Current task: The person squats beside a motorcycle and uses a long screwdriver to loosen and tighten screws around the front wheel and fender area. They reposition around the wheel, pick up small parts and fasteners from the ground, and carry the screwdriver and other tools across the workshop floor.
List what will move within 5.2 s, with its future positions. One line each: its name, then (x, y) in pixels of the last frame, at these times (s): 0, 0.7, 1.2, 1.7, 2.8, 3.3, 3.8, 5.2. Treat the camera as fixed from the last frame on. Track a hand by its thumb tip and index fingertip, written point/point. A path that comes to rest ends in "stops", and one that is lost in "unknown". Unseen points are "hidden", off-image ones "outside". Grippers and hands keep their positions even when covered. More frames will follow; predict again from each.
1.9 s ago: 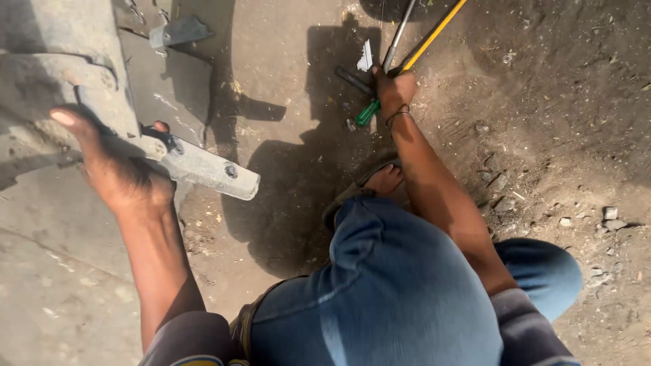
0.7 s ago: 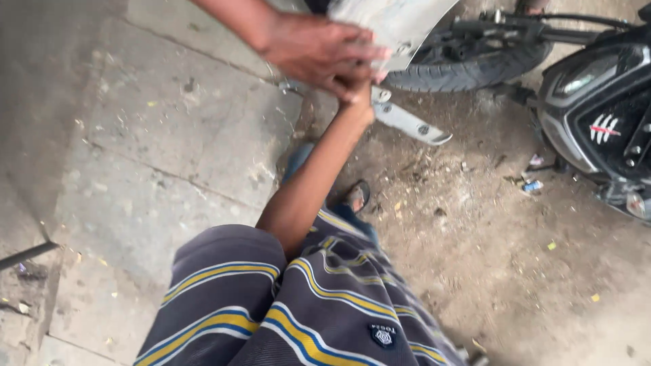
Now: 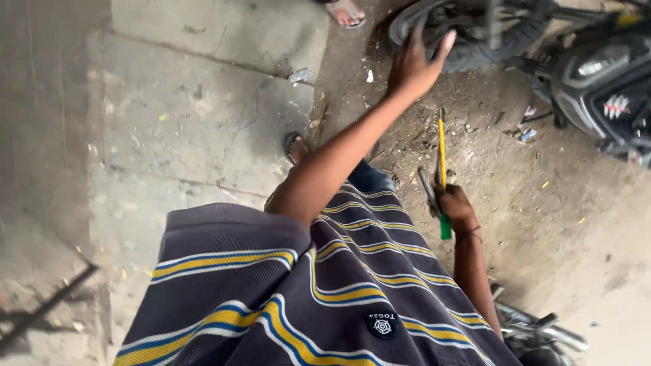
yellow-green screwdriver and T-handle wrench bunch: (441, 183) (250, 109) (233, 69) (238, 79) (240, 88) (237, 87) stops
broken grey metal bracket: (299, 75) (299, 75) (309, 79) (295, 74) (252, 72) (250, 72) stops
left hand: (451, 45)/(418, 21) (259, 97)/(264, 106) (237, 57)/(243, 67) (242, 67)/(248, 79) (252, 79)/(251, 85) (249, 79)/(247, 86) stops
right hand: (431, 185)/(427, 196) (293, 97)/(293, 102) (310, 83)/(315, 82) (302, 75)/(301, 75) (310, 96)/(313, 95) unknown

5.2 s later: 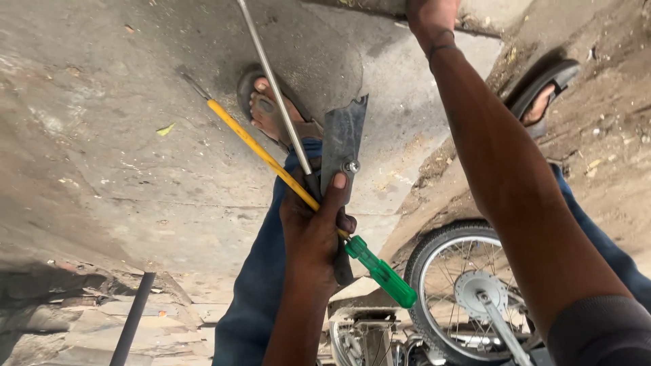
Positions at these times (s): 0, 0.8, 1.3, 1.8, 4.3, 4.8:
yellow-green screwdriver and T-handle wrench bunch: (309, 192) (308, 196) (288, 203) (141, 341) hidden hidden
broken grey metal bracket: (343, 142) (335, 142) (319, 154) (130, 309) hidden hidden
handful of bolts and small metal parts: hidden (389, 163) (372, 174) outside outside hidden
left hand: (344, 177)/(327, 170) (335, 176)/(330, 176) (303, 191)/(303, 197) outside/(178, 325) unknown
right hand: outside/(419, 3) (346, 178)/(341, 163) (336, 186)/(333, 172) outside outside/(404, 23) unknown

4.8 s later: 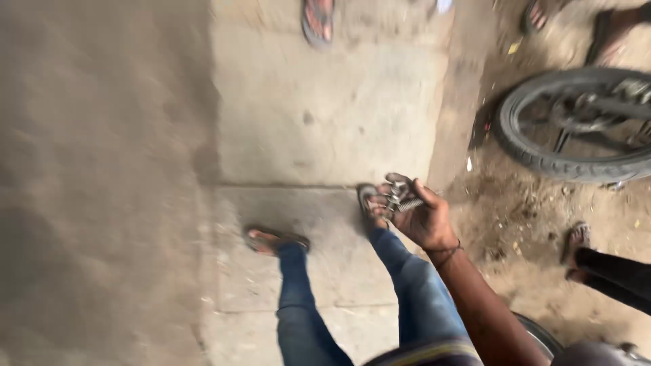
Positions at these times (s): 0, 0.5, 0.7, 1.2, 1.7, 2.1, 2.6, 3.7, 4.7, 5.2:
yellow-green screwdriver and T-handle wrench bunch: hidden (99, 343) outside outside outside outside outside outside outside outside
broken grey metal bracket: hidden outside (101, 347) (112, 338) outside outside outside outside outside outside
handful of bolts and small metal parts: (399, 197) (360, 282) (258, 202) hidden hidden outside outside outside outside outside
right hand: (419, 172)/(390, 168) (414, 244)/(346, 194) (379, 216)/(230, 110) unknown

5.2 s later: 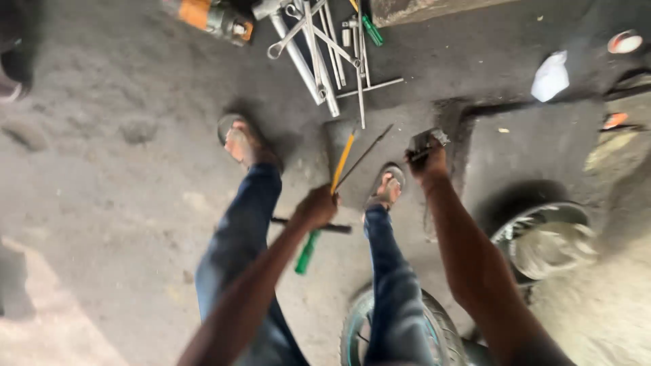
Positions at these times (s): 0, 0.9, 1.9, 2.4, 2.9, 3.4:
yellow-green screwdriver and T-handle wrench bunch: (332, 195) (366, 210) (369, 202) (370, 205) (366, 197) (359, 192)
broken grey metal bracket: (425, 142) (427, 43) (431, 40) hidden hidden hidden
handful of bolts and small metal parts: (420, 155) (441, 63) hidden hidden hidden hidden
left hand: (342, 189)/(334, 189) (362, 220)/(356, 210) (368, 212)/(362, 209) (367, 217)/(361, 213) (365, 203)/(358, 201) (365, 203)/(355, 197)
right hand: (433, 120)/(428, 136) (454, 39)/(445, 47) unknown

